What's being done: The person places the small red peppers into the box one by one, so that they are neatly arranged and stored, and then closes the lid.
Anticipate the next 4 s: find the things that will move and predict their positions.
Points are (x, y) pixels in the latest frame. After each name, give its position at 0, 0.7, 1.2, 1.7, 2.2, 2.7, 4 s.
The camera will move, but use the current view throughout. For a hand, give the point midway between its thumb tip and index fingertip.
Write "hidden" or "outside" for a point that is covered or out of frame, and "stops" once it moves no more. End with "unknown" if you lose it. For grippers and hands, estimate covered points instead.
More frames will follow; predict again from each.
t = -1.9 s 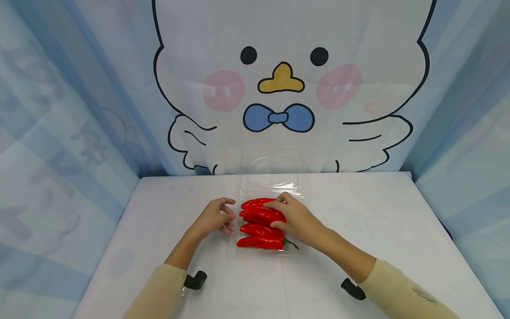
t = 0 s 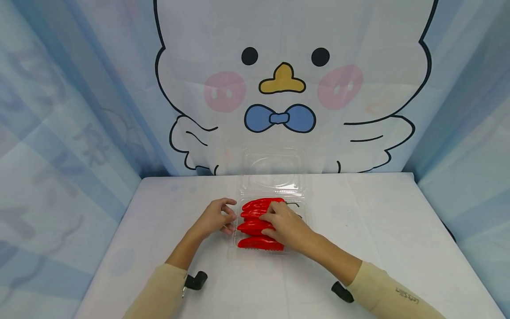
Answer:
right hand: (263, 226) (263, 225) (265, 224) (275, 213) (284, 193) (296, 173) (305, 162)

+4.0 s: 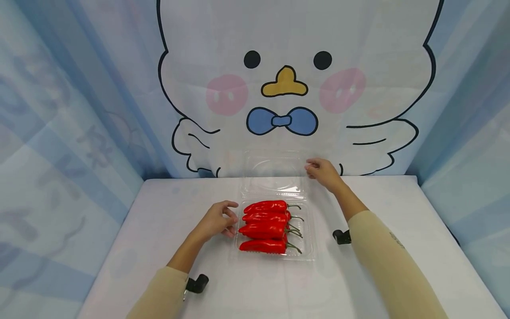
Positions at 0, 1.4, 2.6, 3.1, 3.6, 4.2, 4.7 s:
clear plastic clamshell box: (273, 221) (275, 215) (279, 203) stops
left hand: (240, 212) (242, 207) (247, 195) (249, 192) (249, 189) (239, 183) (242, 192)
right hand: (307, 164) (309, 156) (317, 157) (320, 165) (322, 177) (323, 191) (322, 200)

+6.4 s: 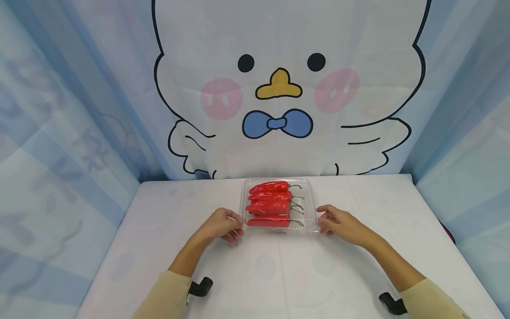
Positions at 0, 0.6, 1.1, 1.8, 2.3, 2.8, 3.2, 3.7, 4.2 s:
right hand: (317, 215) (317, 227) (317, 229) (318, 229) (318, 230) (319, 228) stops

